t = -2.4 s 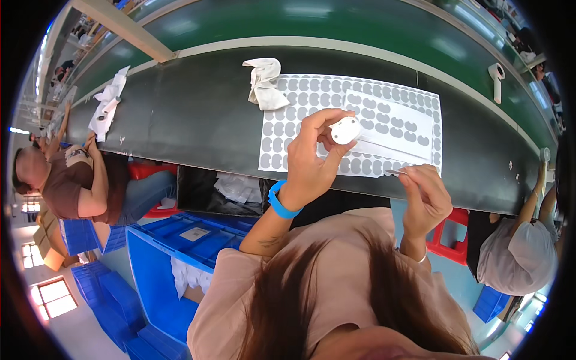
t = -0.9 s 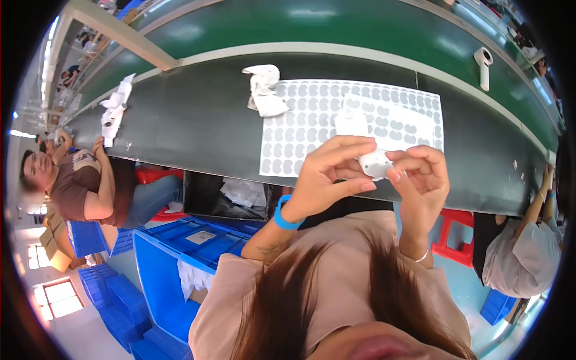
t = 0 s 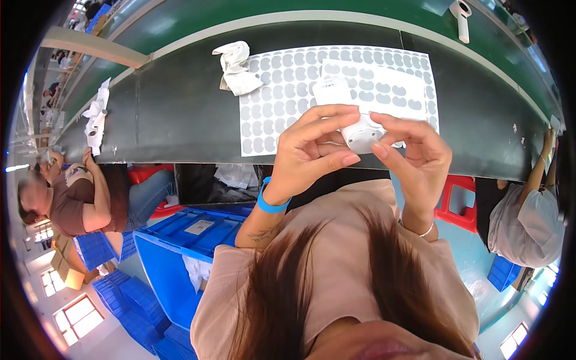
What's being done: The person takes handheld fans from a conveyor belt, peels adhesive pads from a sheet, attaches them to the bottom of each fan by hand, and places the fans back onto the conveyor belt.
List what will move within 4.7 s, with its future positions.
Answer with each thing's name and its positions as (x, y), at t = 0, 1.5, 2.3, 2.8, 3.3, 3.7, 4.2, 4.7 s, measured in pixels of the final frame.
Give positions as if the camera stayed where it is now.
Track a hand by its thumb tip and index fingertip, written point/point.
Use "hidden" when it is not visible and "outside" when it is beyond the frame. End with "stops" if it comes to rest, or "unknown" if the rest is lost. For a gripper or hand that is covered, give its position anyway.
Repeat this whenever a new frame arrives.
white handheld fan: (351, 121) (392, 113) (367, 122) stops
grey adhesive pad: (365, 139) (430, 132) (383, 140) (383, 141) (381, 141) (380, 142) (378, 141) (382, 140)
left hand: (353, 159)/(356, 114) (406, 135)/(419, 113) (367, 146)/(377, 116) (367, 149)/(376, 118) unknown
right hand: (375, 147)/(383, 131) (442, 132)/(451, 120) (396, 142)/(427, 119) stops

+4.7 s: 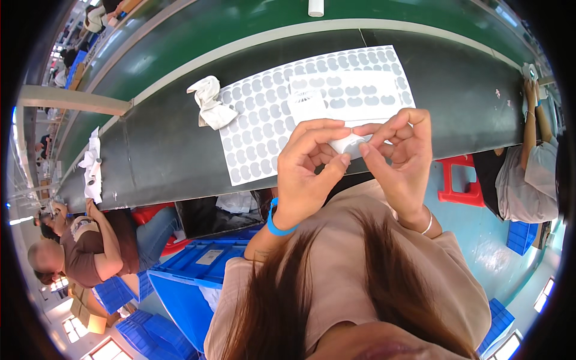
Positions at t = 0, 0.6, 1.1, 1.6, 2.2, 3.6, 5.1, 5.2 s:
white handheld fan: (336, 133) (295, 121) (276, 134) (277, 129) (366, 67) (311, 44) (152, 115) (149, 118)
grey adhesive pad: (356, 148) (312, 137) (289, 130) (295, 139) hidden hidden hidden hidden
left hand: (343, 157)/(346, 131) (304, 143)/(311, 121) (308, 125)/(311, 123) (287, 133)/(307, 130) (318, 126)/(311, 97) (332, 91)/(323, 59) (166, 138)/(149, 140) (159, 136)/(143, 140)
right hand: (366, 146)/(391, 119) (339, 128)/(325, 96) (293, 132)/(281, 114) (298, 137)/(278, 123) (318, 111)/(311, 88) (319, 78)/(310, 54) (315, 84)/(302, 80) (313, 84)/(301, 81)

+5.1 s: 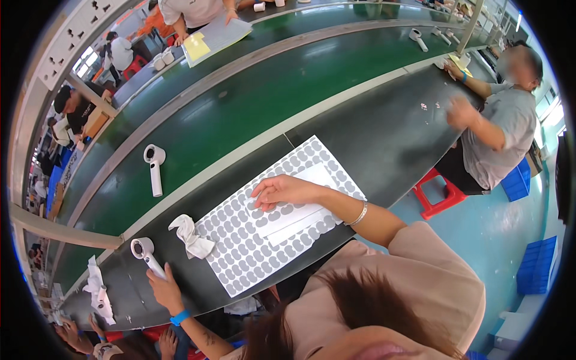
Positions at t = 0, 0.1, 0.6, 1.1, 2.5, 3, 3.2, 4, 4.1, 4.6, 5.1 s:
white handheld fan: (155, 169) (155, 169) (135, 184) (125, 216) (293, 229) (290, 234) (287, 228) (259, 245) (259, 247) (277, 242) (280, 242)
grey adhesive pad: hidden hidden hidden hidden (315, 184) (329, 182) (329, 189) (305, 227) (302, 233) (288, 255) (288, 256)
left hand: (162, 267)/(148, 271) (156, 266)/(143, 271) (157, 188)/(143, 189) (112, 182)/(112, 186) (281, 186)/(299, 184) (270, 190)/(286, 193) (279, 213)/(273, 198) (271, 251)/(252, 233) (269, 254)/(253, 236) (282, 262)/(272, 241) (287, 266)/(278, 243)
right hand: (264, 198)/(254, 197) (263, 200)/(254, 199) (268, 197)/(260, 196) (270, 184)/(262, 182) (315, 183)/(316, 180) (338, 178)/(337, 175) (336, 184)/(336, 179) (313, 223)/(310, 216) (311, 228)/(307, 221) (298, 248)/(302, 230) (296, 248)/(303, 231)

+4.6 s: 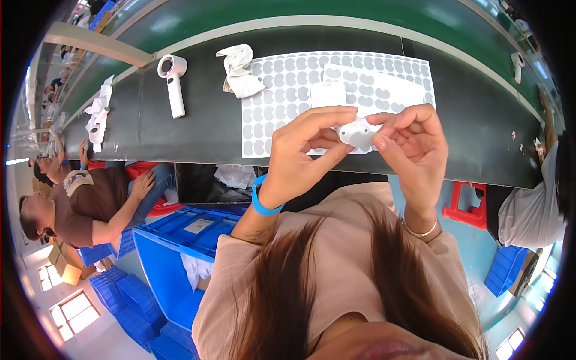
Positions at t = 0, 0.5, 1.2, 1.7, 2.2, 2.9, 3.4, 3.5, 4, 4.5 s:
white handheld fan: (347, 121) (349, 123) (350, 122) (350, 121) (349, 121) (347, 120) (348, 120) (348, 121) (348, 120) (308, 107)
grey adhesive pad: (362, 139) (361, 141) (362, 140) (362, 140) (361, 139) (361, 140) (360, 139) (360, 139) (361, 141) (310, 107)
right hand: (378, 139)/(398, 123) (375, 138)/(398, 125) (375, 139)/(399, 126) (377, 138)/(400, 127) (376, 137)/(398, 126) (374, 138)/(396, 124) (371, 137)/(396, 127) (372, 137)/(396, 127) (374, 138)/(390, 129) (323, 118)/(311, 94)

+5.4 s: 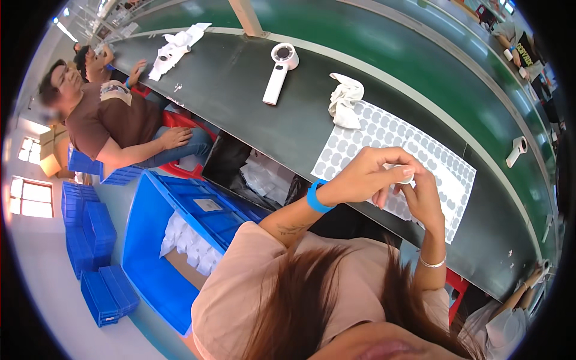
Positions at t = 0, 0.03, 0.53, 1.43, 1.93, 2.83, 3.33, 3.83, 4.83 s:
white handheld fan: (403, 175) (402, 174) (368, 130) (317, 88) (318, 76) (303, 78) stops
white handheld fan: (517, 151) (517, 151) (517, 151) (517, 151) (517, 151) (517, 151) (517, 151) (484, 108) (473, 136)
left hand: (409, 173)/(415, 176) (406, 170)/(413, 174) (284, 97)/(268, 79) (283, 92)/(272, 77) (275, 82)/(270, 74) (266, 82)/(261, 75) (305, 85)/(302, 69) (390, 132)/(398, 118) (358, 109)/(359, 93)
right hand: (400, 179)/(396, 163) (399, 177)/(395, 162) (378, 159)/(359, 137) (313, 102)/(308, 97) (311, 98)/(311, 94) (466, 71)/(361, 221) unknown

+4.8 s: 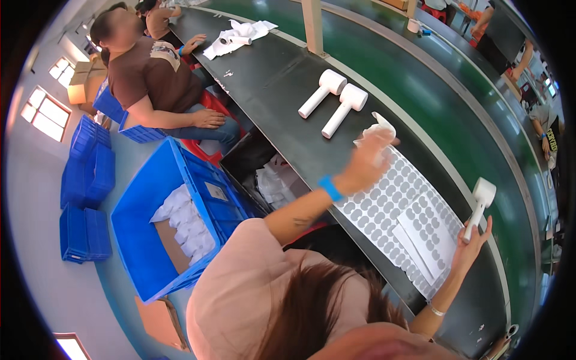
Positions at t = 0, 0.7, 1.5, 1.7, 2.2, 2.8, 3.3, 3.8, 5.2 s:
white handheld fan: (480, 208) (482, 223) (483, 224) (483, 225) (482, 226) (486, 226) (458, 206) (405, 232) (402, 236)
left hand: (386, 153)/(392, 140) (290, 103)/(291, 87) (281, 100)/(280, 87) (242, 57)/(237, 50) (229, 57)/(228, 58) (242, 93)/(241, 93) (401, 209)/(414, 200) (387, 232)/(404, 226) (398, 237)/(404, 229)
right hand: (476, 223)/(488, 215) (477, 239)/(488, 233) (477, 241)/(487, 235) (477, 241)/(486, 235) (479, 241)/(487, 236) (481, 243)/(490, 238) (439, 236)/(469, 223) (465, 259)/(473, 237) (479, 286)/(498, 262)

